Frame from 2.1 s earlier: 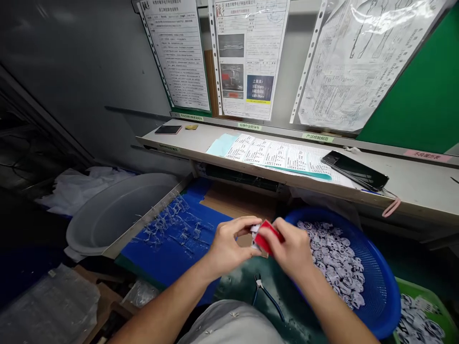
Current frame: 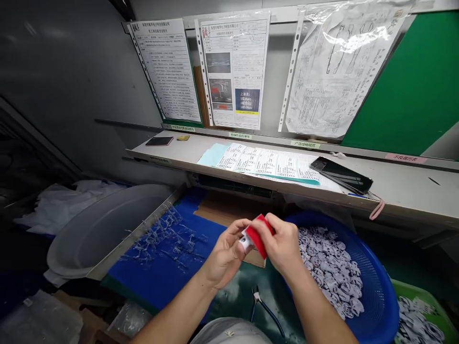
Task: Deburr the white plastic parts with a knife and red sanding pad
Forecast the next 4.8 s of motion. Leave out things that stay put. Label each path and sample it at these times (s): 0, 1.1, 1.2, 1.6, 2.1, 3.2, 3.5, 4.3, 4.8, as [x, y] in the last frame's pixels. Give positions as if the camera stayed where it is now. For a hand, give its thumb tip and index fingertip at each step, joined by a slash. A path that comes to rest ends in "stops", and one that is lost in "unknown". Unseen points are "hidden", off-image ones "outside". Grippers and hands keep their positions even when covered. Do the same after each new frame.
red sanding pad: [259, 235] [277, 237] [269, 242] [270, 240] [272, 238] [273, 235] [266, 215] [280, 218] [277, 251]
white plastic part: [247, 240] [255, 235] [255, 235] [256, 245] [252, 236] [255, 231] [262, 240] [246, 229] [253, 231]
left hand: [243, 246]/[250, 226] [257, 253]/[255, 219] [256, 255]/[255, 222] [256, 248]/[261, 225] [247, 242]/[252, 226] [249, 230]/[255, 220] [258, 240]/[263, 223] [245, 233]/[252, 222] [252, 244]/[254, 222]
right hand: [267, 213]/[275, 231] [272, 222]/[281, 238] [262, 233]/[276, 249] [272, 223]/[280, 240] [269, 215]/[278, 233] [276, 222]/[278, 238] [268, 201]/[275, 222] [279, 199]/[280, 218] [268, 235]/[271, 253]

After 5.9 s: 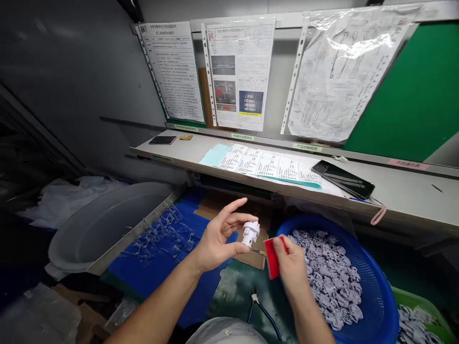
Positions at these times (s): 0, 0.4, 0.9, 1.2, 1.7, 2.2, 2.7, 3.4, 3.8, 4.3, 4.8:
red sanding pad: [275, 256] [260, 253] [255, 219] [254, 243] [258, 239] [252, 221] [269, 252] [257, 212] [254, 213] [256, 234] [252, 228]
white plastic part: [250, 233] [251, 232] [248, 234] [244, 222] [243, 236] [257, 247] [255, 236] [251, 237] [243, 227] [244, 230] [241, 228]
left hand: [253, 255]/[246, 204] [246, 241]/[251, 216] [246, 237]/[254, 218] [237, 229]/[246, 210] [241, 237]/[249, 217] [256, 257]/[262, 230] [257, 252]/[262, 220] [244, 238]/[256, 220] [236, 225]/[253, 215] [236, 224]/[251, 214] [239, 230]/[253, 216]
right hand: [266, 240]/[267, 255] [269, 230]/[257, 237] [250, 208]/[264, 227] [256, 232]/[263, 252] [253, 220]/[260, 239] [246, 208]/[262, 227] [265, 227]/[256, 241] [251, 204]/[263, 227] [253, 207]/[261, 231] [257, 210]/[262, 233] [254, 213]/[262, 235]

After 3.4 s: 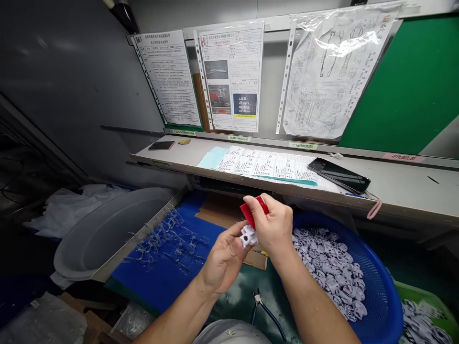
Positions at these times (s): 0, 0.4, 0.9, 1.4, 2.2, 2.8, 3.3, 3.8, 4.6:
red sanding pad: [253, 211] [250, 212] [253, 233] [249, 227] [263, 239] [273, 241] [274, 230] [261, 214] [254, 261]
white plastic part: [248, 236] [240, 226] [241, 229] [238, 227] [252, 241] [248, 234] [246, 229] [255, 239] [248, 227]
left hand: [240, 237]/[253, 219] [233, 224]/[250, 214] [233, 224]/[248, 214] [236, 229]/[250, 215] [251, 252]/[249, 210] [248, 247]/[245, 211] [245, 240]/[237, 204] [254, 243]/[251, 210] [242, 237]/[240, 202]
right hand: [247, 204]/[259, 226] [250, 207]/[258, 230] [253, 210]/[259, 232] [251, 212]/[260, 233] [259, 226]/[270, 242] [265, 222]/[269, 241] [275, 216]/[279, 235] [260, 205]/[263, 221] [247, 237]/[242, 234]

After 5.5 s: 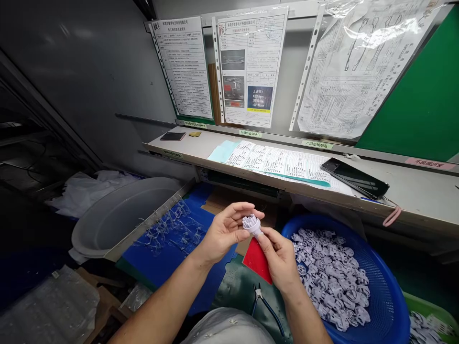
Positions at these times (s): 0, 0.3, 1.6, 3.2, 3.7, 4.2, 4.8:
red sanding pad: [258, 260] [254, 257] outside hidden [266, 305] [305, 252] [258, 296]
white plastic part: [252, 226] [253, 225] outside hidden hidden hidden hidden
left hand: [253, 235]/[253, 208] [253, 233]/[252, 206] [279, 263]/[277, 255] [177, 262]/[177, 262] [190, 245]/[188, 246] [232, 242]/[230, 237] [251, 244]/[256, 255]
right hand: [258, 236]/[250, 231] [256, 237]/[254, 231] [447, 343]/outside unknown

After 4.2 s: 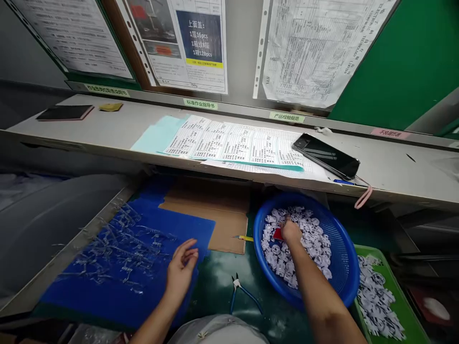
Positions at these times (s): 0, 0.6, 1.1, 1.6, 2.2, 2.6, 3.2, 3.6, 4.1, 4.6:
red sanding pad: [278, 234] [233, 305] [235, 276] stops
white plastic part: hidden [222, 267] [181, 261] [191, 254] [186, 301] [188, 305] [196, 290] [199, 312] [202, 294] [203, 296]
yellow-handled knife: [245, 238] [245, 238] [242, 242] [237, 250] [223, 310] [224, 314] [249, 281] [242, 285] [242, 291] [243, 290]
left hand: [196, 252]/[195, 244] [218, 253]/[226, 262] [171, 258]/[187, 243] [176, 260]/[199, 237] [165, 307]/[201, 271] [166, 315]/[204, 275] [180, 328]/[205, 262] outside/[217, 282] [195, 339]/[212, 267] [203, 342]/[210, 271]
right hand: [281, 220]/[286, 219] [224, 277]/[228, 254] [232, 244]/[236, 240] [234, 253]/[228, 256] [214, 291]/[197, 268] [215, 295]/[199, 270] [232, 275]/[223, 253] [197, 330]/[233, 280] [205, 303]/[241, 287] [205, 298]/[230, 284]

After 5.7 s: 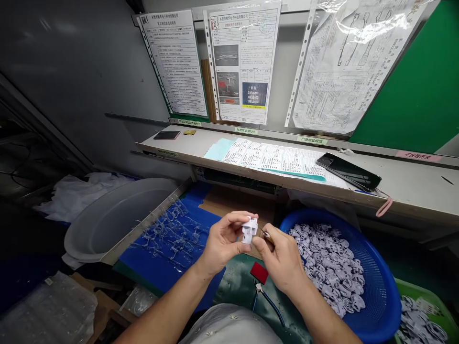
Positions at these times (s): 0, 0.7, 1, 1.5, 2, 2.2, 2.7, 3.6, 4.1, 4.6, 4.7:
white plastic part: [250, 230] [249, 229] [250, 231] [250, 227] [253, 226] [252, 232] [253, 225] [252, 224] [258, 240] [259, 235] [260, 231]
yellow-handled knife: [274, 239] [273, 241] [272, 230] [276, 229] [276, 226] [274, 224] [279, 221] [269, 261] [284, 224] [289, 224] [288, 226]
left hand: [254, 251]/[247, 222] [249, 243]/[249, 216] [242, 230]/[256, 221] [241, 223]/[255, 219] [243, 220]/[256, 220] [245, 233]/[259, 219] [243, 220]/[255, 217] [240, 218]/[253, 214] [254, 255]/[262, 227] [253, 244]/[261, 225] [253, 235]/[262, 222]
right hand: [255, 234]/[265, 248] [252, 237]/[265, 248] [250, 247]/[271, 233] [251, 238]/[272, 234] [254, 238]/[262, 223] [252, 245]/[266, 225] [255, 233]/[278, 230] [257, 248]/[251, 238] [260, 252]/[276, 234] [260, 247]/[281, 235] [261, 240]/[283, 234]

